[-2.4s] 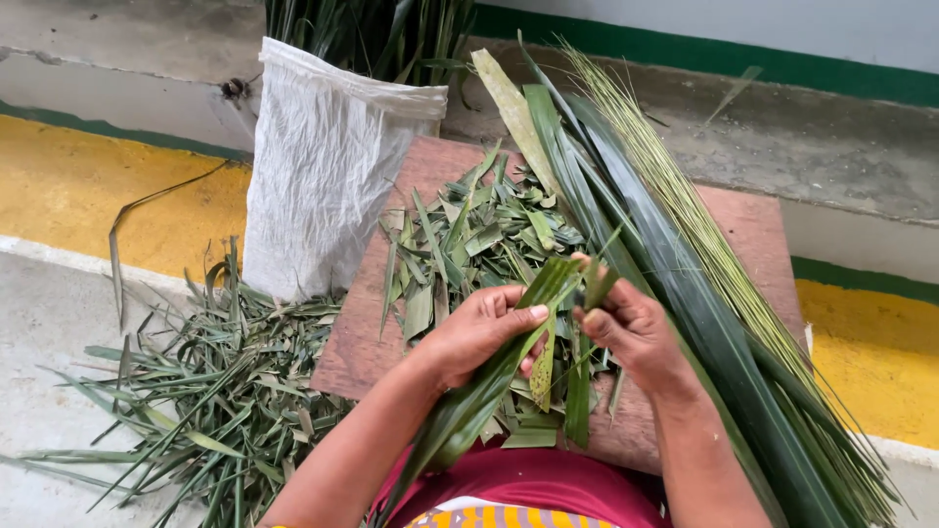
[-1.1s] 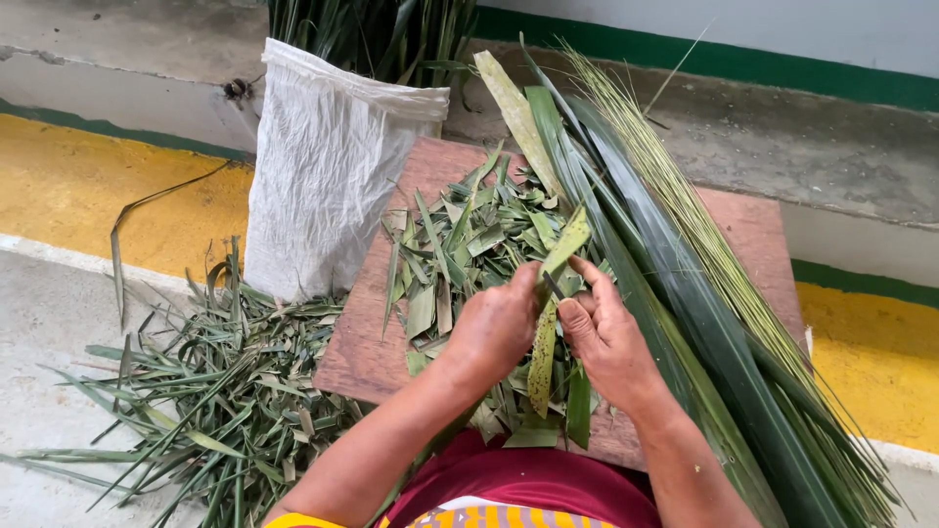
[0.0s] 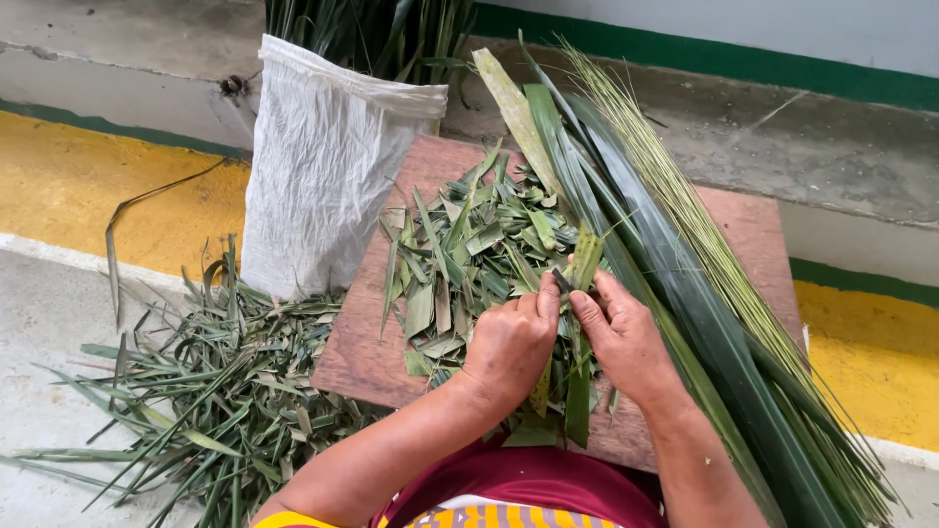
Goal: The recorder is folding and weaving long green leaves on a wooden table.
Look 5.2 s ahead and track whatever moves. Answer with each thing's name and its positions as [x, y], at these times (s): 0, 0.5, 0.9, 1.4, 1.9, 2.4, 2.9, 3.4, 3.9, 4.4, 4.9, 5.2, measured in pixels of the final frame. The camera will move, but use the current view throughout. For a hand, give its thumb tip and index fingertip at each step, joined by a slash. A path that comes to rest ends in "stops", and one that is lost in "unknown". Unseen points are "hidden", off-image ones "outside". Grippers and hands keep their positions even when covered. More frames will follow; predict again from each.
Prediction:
long green palm leaf with thin midrib: [569, 282] [569, 285] [564, 297] [505, 341] [538, 300] [555, 308] [506, 333] [510, 346] [496, 324] [507, 343] [518, 368] [497, 364]
small dark knife: [563, 283] [559, 279] [585, 268] [611, 274] [557, 284] [578, 273] [586, 281] [594, 288] [602, 295] [607, 285] [612, 274] [625, 251]
left hand: [532, 317]/[544, 273] [527, 325]/[544, 275] [528, 334]/[546, 280] [521, 307]/[533, 304] [524, 322]/[533, 292] [522, 351]/[540, 305] [510, 313]/[514, 309] [545, 324]/[548, 315] [538, 287]/[538, 280] [557, 311]/[562, 305] [566, 345]/[570, 344] [550, 314]/[555, 319]
right hand: [573, 297]/[569, 263] [572, 292]/[579, 269] [591, 280]/[594, 248] [623, 285]/[658, 226] [565, 301]/[565, 265] [592, 292]/[585, 267] [639, 279]/[627, 252] [588, 290]/[581, 289] [612, 276]/[588, 253] [584, 311]/[562, 296] [606, 297]/[604, 264] [622, 268]/[627, 239]

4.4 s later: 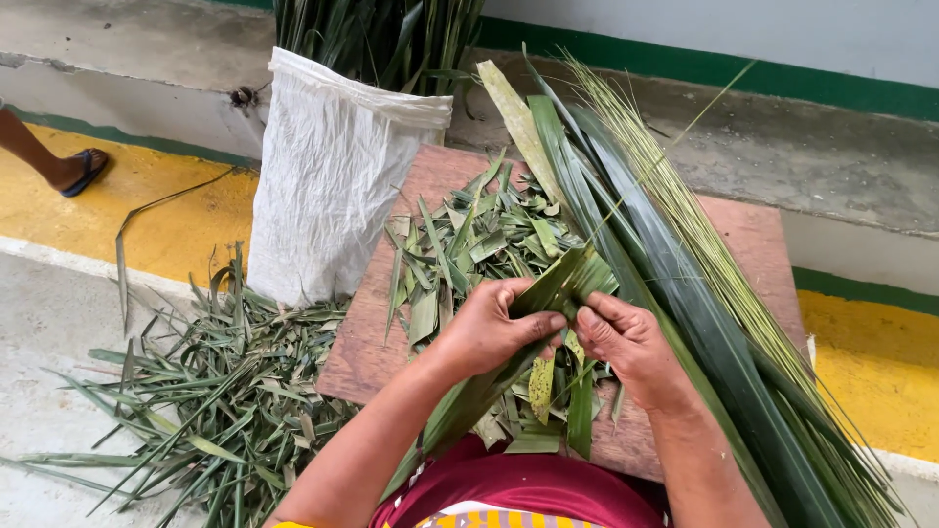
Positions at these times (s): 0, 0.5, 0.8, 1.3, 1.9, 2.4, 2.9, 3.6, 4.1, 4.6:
long green palm leaf with thin midrib: [511, 349] [522, 374] [501, 371] [529, 384] [521, 334] [531, 335] [542, 335] [498, 342] [514, 349] [523, 358]
small dark knife: [609, 292] [614, 281] [627, 259] [648, 305] [635, 302] [631, 305] [628, 308] [614, 265] [555, 301] [574, 285]
left hand: [560, 318]/[564, 312] [569, 352]/[573, 351] [553, 320]/[558, 326] [532, 307]/[585, 339] [556, 305]/[563, 314] [566, 321]/[569, 333] [559, 342]/[564, 359] [519, 334]/[526, 349] [532, 321]/[539, 322] [538, 347]/[543, 354]
right hand: [587, 318]/[565, 304] [609, 305]/[606, 271] [623, 275]/[628, 247] [622, 322]/[607, 318] [652, 282]/[612, 249] [599, 320]/[577, 300] [599, 309]/[636, 259] [601, 276]/[616, 235] [563, 321]/[552, 281] [588, 304]/[580, 275]

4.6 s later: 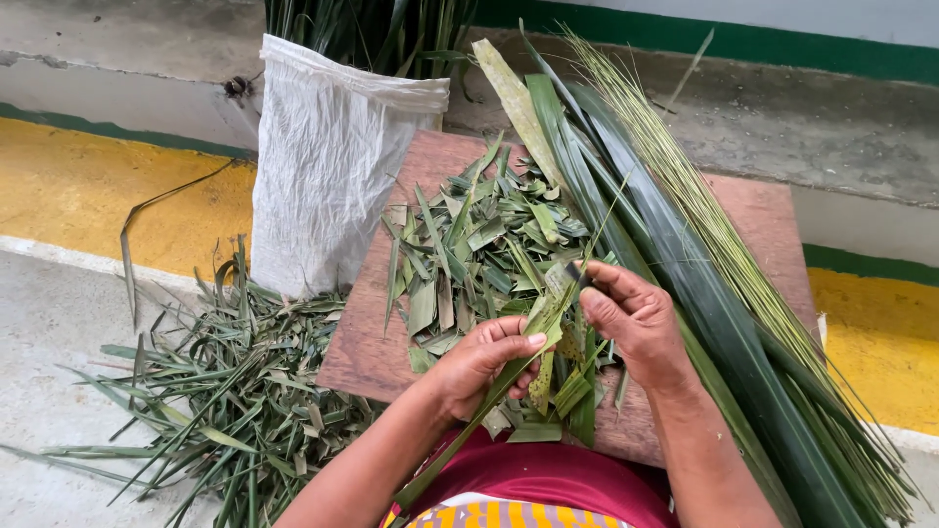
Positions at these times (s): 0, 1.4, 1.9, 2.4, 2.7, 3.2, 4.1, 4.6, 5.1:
long green palm leaf with thin midrib: [525, 352] [534, 318] [530, 347] [509, 353] [520, 326] [546, 327] [515, 369] [507, 369] [533, 322]
small dark knife: [577, 276] [563, 286] [592, 268] [561, 298] [563, 288] [582, 280] [561, 304] [650, 305] [621, 293]
left hand: [540, 341]/[546, 348] [546, 330]/[536, 322] [547, 347]/[527, 350] [523, 333]/[524, 332] [531, 338]/[522, 333] [535, 352]/[532, 338] [535, 342]/[541, 341] [536, 331]/[536, 335] [544, 325]/[550, 317]
right hand: [591, 295]/[583, 266] [572, 307]/[561, 284] [602, 286]/[592, 266] [575, 315]/[568, 277] [572, 311]/[564, 284] [590, 304]/[582, 279] [572, 323]/[559, 294] [645, 275]/[632, 249] [582, 308]/[579, 307]

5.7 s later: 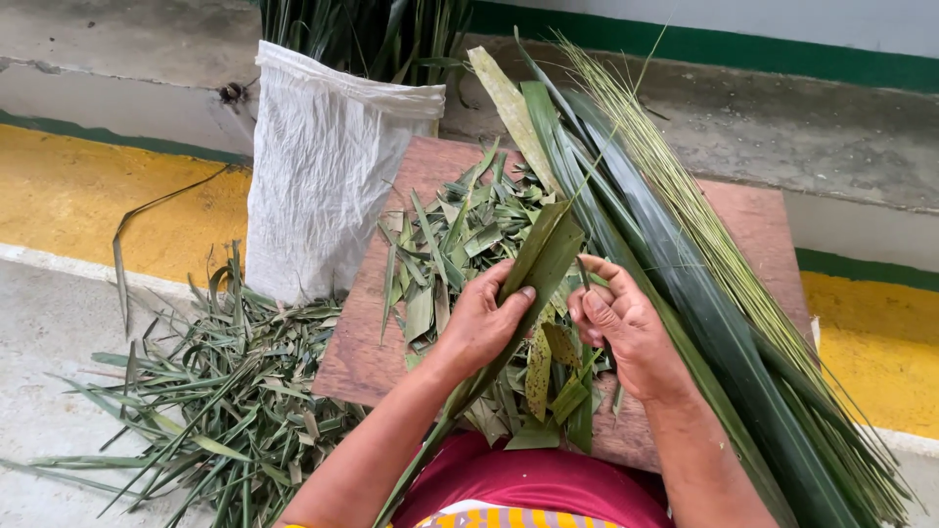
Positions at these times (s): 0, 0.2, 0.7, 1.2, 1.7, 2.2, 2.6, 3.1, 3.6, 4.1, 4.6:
long green palm leaf with thin midrib: [525, 293] [537, 286] [536, 281] [545, 327] [549, 272] [561, 280] [561, 285] [552, 299] [525, 301] [515, 323] [529, 296]
small dark knife: [584, 279] [590, 276] [605, 267] [621, 259] [593, 271] [566, 282] [547, 291] [562, 295] [558, 299] [555, 303] [552, 306]
left hand: [534, 290]/[543, 267] [549, 289]/[559, 269] [555, 300]/[558, 306] [566, 345]/[558, 357] [523, 307]/[529, 261] [527, 317]/[530, 264] [526, 322]/[535, 269] [523, 322]/[533, 282] [497, 335]/[518, 282] [526, 306]/[532, 303] [510, 318]/[520, 282]
right hand: [591, 297]/[578, 265] [581, 306]/[568, 266] [579, 314]/[569, 278] [614, 283]/[627, 241] [559, 316]/[549, 276] [558, 309]/[542, 280] [556, 311]/[554, 285] [564, 306]/[627, 238] [629, 266]/[635, 230] [601, 290]/[580, 258] [551, 318]/[541, 278]

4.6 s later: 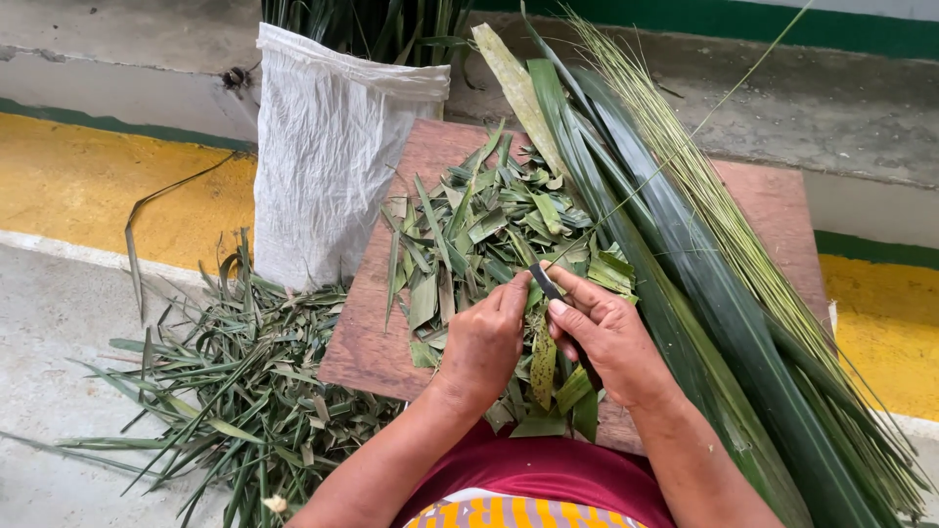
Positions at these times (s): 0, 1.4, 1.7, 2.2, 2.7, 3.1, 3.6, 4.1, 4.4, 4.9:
long green palm leaf with thin midrib: [531, 286] [529, 304] [499, 320] [493, 357] [500, 376] [466, 398] [456, 435] [460, 390] [459, 381] [527, 313]
small dark knife: [555, 296] [647, 280] [646, 272] [556, 298] [594, 275] [693, 288] hidden hidden hidden [626, 269]
heap of cut leaf scraps: [489, 254] [489, 254] [489, 254] [489, 254] [489, 254] [489, 254] [488, 259] [489, 241] [486, 229] [469, 227]
left hand: [513, 309]/[522, 273] [500, 331]/[521, 287] [509, 307]/[517, 290] [537, 318]/[541, 318] [544, 349]/[547, 360] [513, 352]/[510, 359] [506, 393]/[518, 420] [509, 347]/[525, 365] [512, 325]/[518, 349] [565, 285]/[564, 282]
right hand: [554, 308]/[543, 268] [640, 255]/[631, 235] [642, 256]/[641, 222] [567, 313]/[548, 284] [600, 297]/[588, 270] [703, 236]/[686, 217] [588, 434]/[573, 419] [562, 359]/[553, 351] [561, 335]/[554, 330] [580, 281]/[572, 260]

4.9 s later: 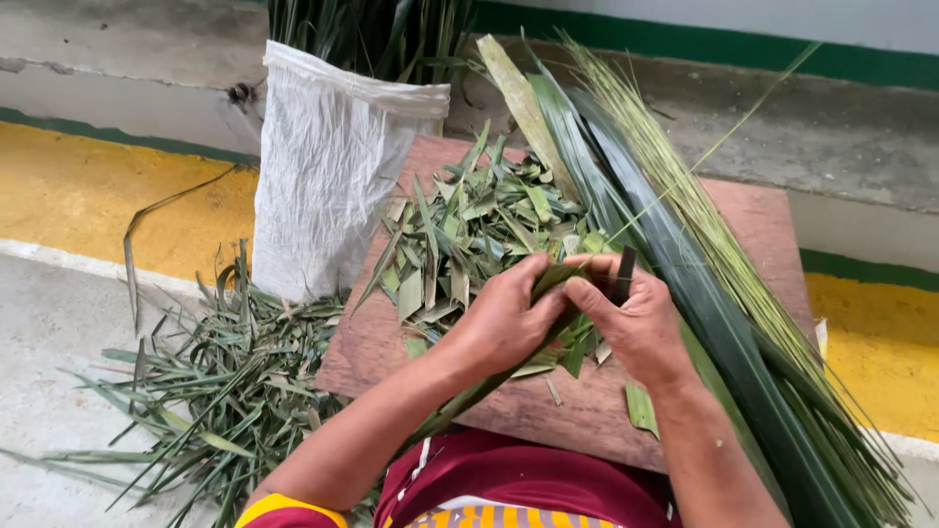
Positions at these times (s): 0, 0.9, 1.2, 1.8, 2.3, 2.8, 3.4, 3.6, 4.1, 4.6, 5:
long green palm leaf with thin midrib: [528, 315] [534, 278] [520, 285] [525, 288] [529, 279] [539, 276] [527, 278] [531, 290] [533, 274] stops
small dark knife: [624, 274] [610, 274] [606, 273] [601, 307] [602, 290] [603, 273] hidden hidden hidden hidden [585, 249]
left hand: [565, 288]/[564, 286] [549, 263]/[558, 254] [548, 253]/[552, 249] [557, 261]/[565, 255] [554, 259]/[547, 279] [562, 267]/[548, 286] [557, 264]/[544, 282] [566, 273]/[564, 279] [552, 268]/[562, 258] [559, 263]/[565, 265] [557, 273]/[554, 284]
right hand: [579, 285]/[572, 266] [583, 267]/[558, 248] [608, 253]/[583, 228] [591, 268]/[580, 263] [581, 276]/[561, 256] [583, 263]/[605, 219] [618, 243]/[635, 202] [590, 264]/[579, 235] [603, 254]/[586, 223] [585, 269]/[572, 246] [579, 266]/[594, 217]

